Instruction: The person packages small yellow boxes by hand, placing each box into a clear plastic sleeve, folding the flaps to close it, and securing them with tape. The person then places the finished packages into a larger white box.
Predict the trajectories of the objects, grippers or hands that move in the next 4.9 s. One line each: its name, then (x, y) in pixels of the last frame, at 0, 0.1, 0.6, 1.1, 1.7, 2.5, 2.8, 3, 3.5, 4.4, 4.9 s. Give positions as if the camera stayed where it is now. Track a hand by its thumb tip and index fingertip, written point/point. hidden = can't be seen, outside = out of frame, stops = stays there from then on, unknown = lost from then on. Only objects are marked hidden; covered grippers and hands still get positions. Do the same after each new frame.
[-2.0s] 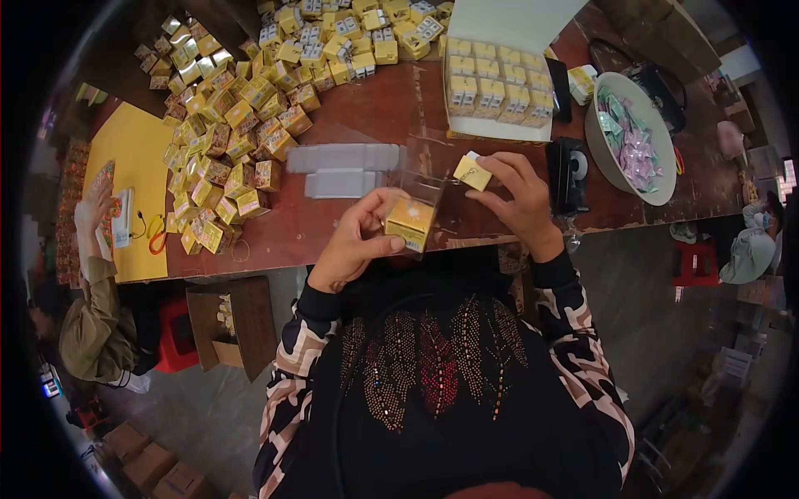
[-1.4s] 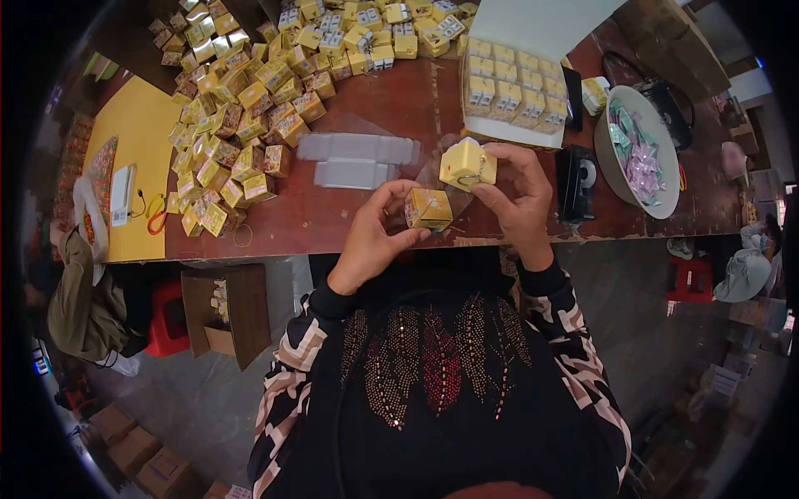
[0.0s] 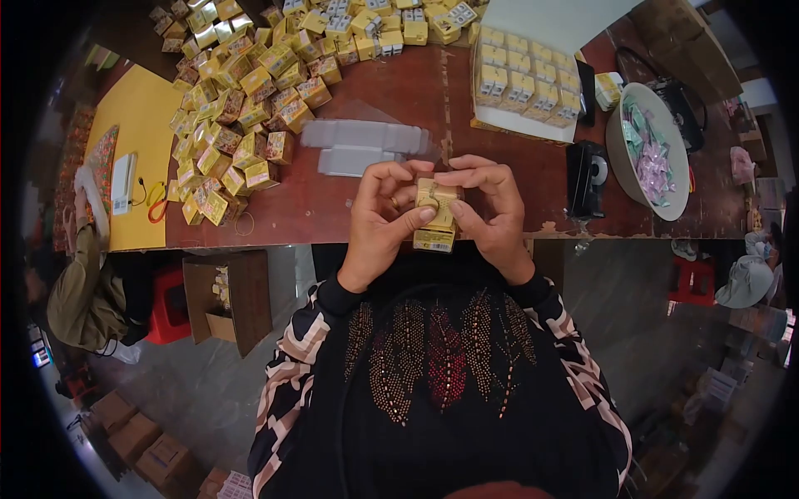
clear plastic sleeve: (436, 210) (436, 211) (440, 211) (447, 230) (445, 240) (447, 250) (441, 265) (442, 267) (442, 268) (445, 268) (446, 263)
yellow printed box: (433, 236) (434, 237) (437, 238) (441, 257) (441, 262) (443, 272) (438, 289) hidden hidden hidden hidden
pale yellow box with keyring picture: (436, 203) (438, 205) (440, 205) (448, 224) (447, 231) (448, 242) (441, 261) (442, 266) (442, 266) (446, 266) (446, 261)
left hand: (432, 213)/(413, 172) (434, 215)/(412, 169) (443, 217)/(429, 166) (449, 228)/(435, 175) (448, 236)/(443, 199) (446, 248)/(438, 217) (441, 271)/(434, 243) (440, 274)/(434, 248) (440, 250)/(439, 242) (434, 270)/(444, 252) (437, 269)/(449, 246)
right hand: (455, 201)/(464, 190) (453, 207)/(461, 197) (454, 197)/(453, 181) (467, 180)/(465, 173) (459, 211)/(461, 205) (452, 243)/(445, 216) (448, 262)/(441, 242) (454, 272)/(446, 246) (454, 251)/(445, 239) (459, 266)/(450, 245) (465, 261)/(459, 248)

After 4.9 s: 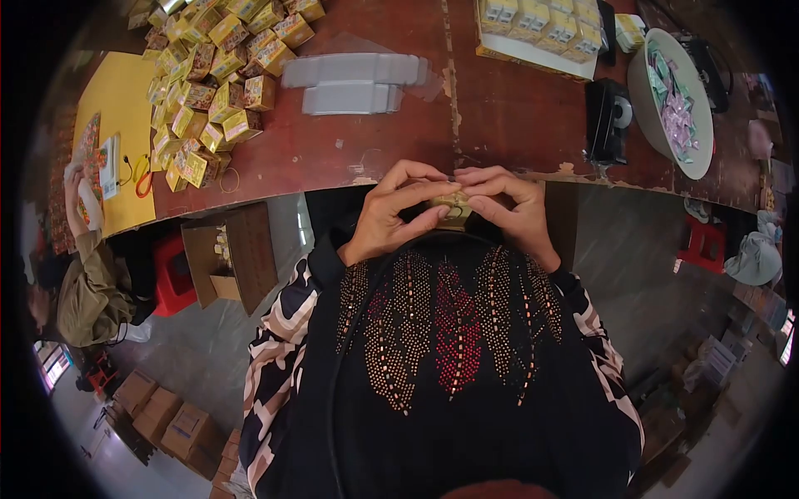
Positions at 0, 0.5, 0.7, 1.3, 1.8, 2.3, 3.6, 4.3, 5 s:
clear plastic sleeve: (452, 207) (457, 208) (454, 207) (457, 194) (486, 164) (487, 166) (492, 121) (519, 140) (532, 39)
yellow printed box: hidden hidden hidden (456, 213) (482, 189) (483, 191) hidden (533, 165) (532, 36)
pale yellow box with keyring picture: (452, 205) (457, 205) (454, 203) (458, 188) (486, 154) (488, 157) (494, 118) (514, 121) (506, 62)
left hand: (442, 215)/(455, 188) (447, 211)/(461, 187) (445, 209)/(459, 183) (443, 206)/(449, 185) (473, 178)/(479, 157) (475, 174)/(481, 155) (479, 149)/(494, 139) (501, 200)/(514, 199) (478, 65)/(460, 19)
right hand: (474, 204)/(466, 190) (476, 201)/(479, 193) (473, 195)/(474, 190) (480, 206)/(476, 193) (624, 149)/(617, 148) (630, 167)/(624, 168) (508, 142)/(526, 99) (573, 95)/(524, 108) (539, 59)/(550, 27)

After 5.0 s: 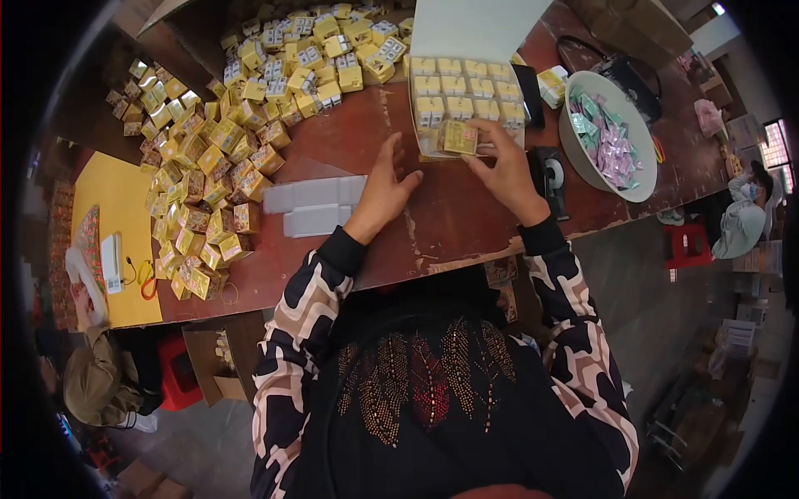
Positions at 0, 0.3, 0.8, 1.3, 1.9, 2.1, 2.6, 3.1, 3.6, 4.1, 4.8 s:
clear plastic sleeve: (458, 138) (437, 137) stops
yellow printed box: (458, 136) (436, 131) stops
pale yellow box with keyring picture: (439, 169) (436, 151) (431, 154) (431, 154) hidden hidden hidden hidden hidden hidden hidden
clear plastic sleeve: hidden hidden (340, 191) (333, 194) (327, 253) (322, 274) (249, 320) (224, 333) (285, 287) (335, 267) (333, 264)
yellow printed box: hidden hidden hidden hidden (218, 261) (218, 261) (217, 262) (241, 271) (384, 262) (328, 250) (319, 268)
left hand: (419, 174)/(399, 134) (431, 175)/(411, 131) (323, 203)/(329, 160) (323, 187)/(322, 171) (334, 260)/(309, 221) (334, 286)/(314, 254) (245, 339)/(245, 316) (221, 352)/(222, 327) (285, 306)/(264, 275) (338, 288)/(316, 248) (348, 283)/(318, 239)
right hand: (466, 156)/(469, 124) (452, 153)/(445, 125) (468, 168)/(467, 142) (393, 192)/(382, 169) (355, 259)/(336, 230) (345, 262)/(328, 248) (240, 253)/(228, 242) (252, 266)/(248, 245) (387, 253)/(379, 238) (365, 257)/(355, 214) (349, 259)/(326, 234)

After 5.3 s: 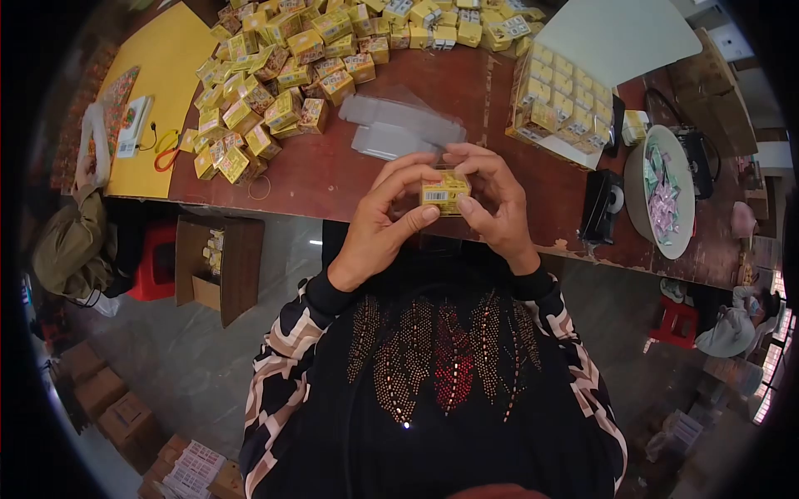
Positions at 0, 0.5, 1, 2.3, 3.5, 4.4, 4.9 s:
clear plastic sleeve: (443, 193) (450, 194) (450, 193) (443, 195) (382, 168) (431, 199) (449, 219)
yellow printed box: (444, 192) (452, 195) (452, 194) (438, 192) (375, 193) (414, 223) (445, 244)
pale yellow box with keyring picture: hidden hidden hidden hidden (500, 96) (440, 180) (450, 208)
left hand: (436, 212)/(435, 171) (444, 215)/(425, 151) (451, 215)/(436, 154) (431, 214)/(430, 141) (386, 207)/(380, 156) (424, 234)/(424, 158) (452, 240)/(438, 168)
right hand: (458, 199)/(461, 166) (463, 203)/(469, 184) (463, 181)/(462, 178) (448, 193)/(435, 152) (518, 108)/(498, 79) (487, 184)/(437, 140) (466, 225)/(473, 176)

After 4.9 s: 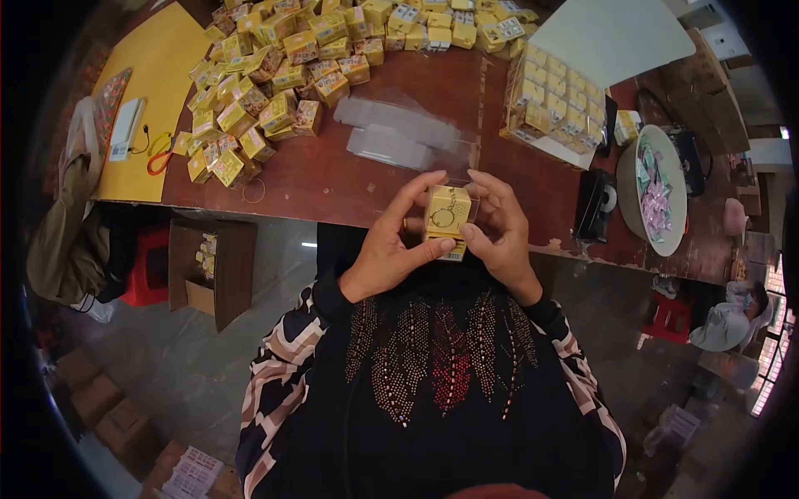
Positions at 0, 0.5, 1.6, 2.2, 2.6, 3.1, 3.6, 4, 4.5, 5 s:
clear plastic sleeve: (447, 221) (445, 261) (440, 273) (461, 246) (494, 241) (503, 242) (509, 222) (506, 198) (503, 196) (503, 204)
yellow printed box: (444, 246) (442, 282) (438, 290) (457, 268) (489, 263) (498, 263) (504, 246) (507, 240) (511, 233) (514, 226)
pale yellow box with keyring picture: (448, 210) (446, 256) (440, 269) (460, 239) (494, 234) (504, 235) (509, 214) (506, 197) (503, 194) (496, 196)
left hand: (451, 241)/(436, 170) (440, 256)/(440, 233) (438, 256)/(438, 249) (445, 253)/(456, 232) (479, 249)/(491, 230) (492, 247)/(501, 227) (495, 231)/(506, 210) (489, 221)/(508, 213) (485, 222)/(499, 207) (499, 219)/(490, 166)
right hand: (464, 227)/(470, 178) (458, 263)/(458, 240) (455, 256)/(455, 255) (595, 227)/(597, 217) (605, 229)/(601, 233) (600, 246)/(594, 247) (611, 250)/(610, 249) (525, 228)/(539, 189) (513, 214)/(534, 189) (504, 237)/(522, 175)

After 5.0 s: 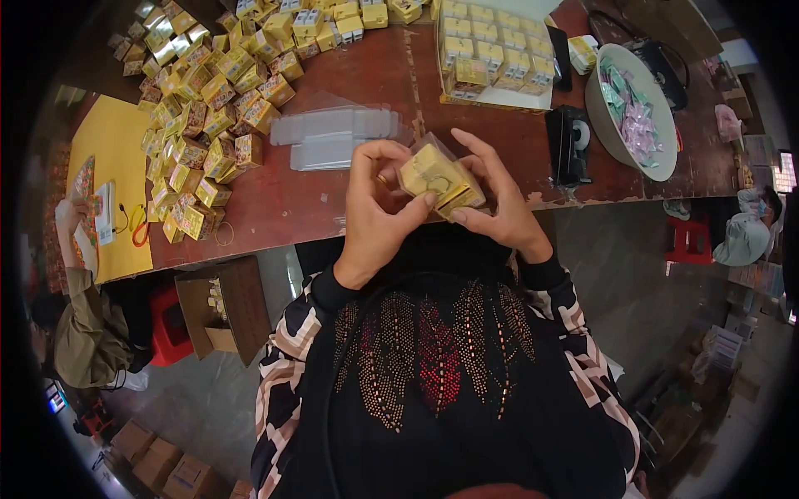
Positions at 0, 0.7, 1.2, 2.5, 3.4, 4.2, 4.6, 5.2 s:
clear plastic sleeve: (439, 178) (479, 208) (480, 202) (458, 175) (480, 189) (503, 82) (496, 77) (491, 76)
yellow printed box: (459, 198) (471, 208) (472, 201) (461, 172) (486, 211) hidden hidden hidden
pale yellow box with keyring picture: (429, 172) hidden hidden (431, 182) (473, 174) (503, 80) (495, 74) (492, 73)
left hand: (436, 197)/(409, 144) (459, 237)/(463, 185) (461, 232)/(459, 178) (449, 207)/(438, 157) (460, 225)/(481, 219) (468, 116)/(439, 64) (468, 118)/(433, 64) (329, 117)/(325, 98)
right hand: (454, 213)/(457, 140) (598, 170)/(596, 171) (600, 175)/(594, 176) (479, 196)/(488, 152) (502, 134)/(467, 144) (512, 104)/(508, 70) (503, 98)/(501, 67) (439, 127)/(428, 109)

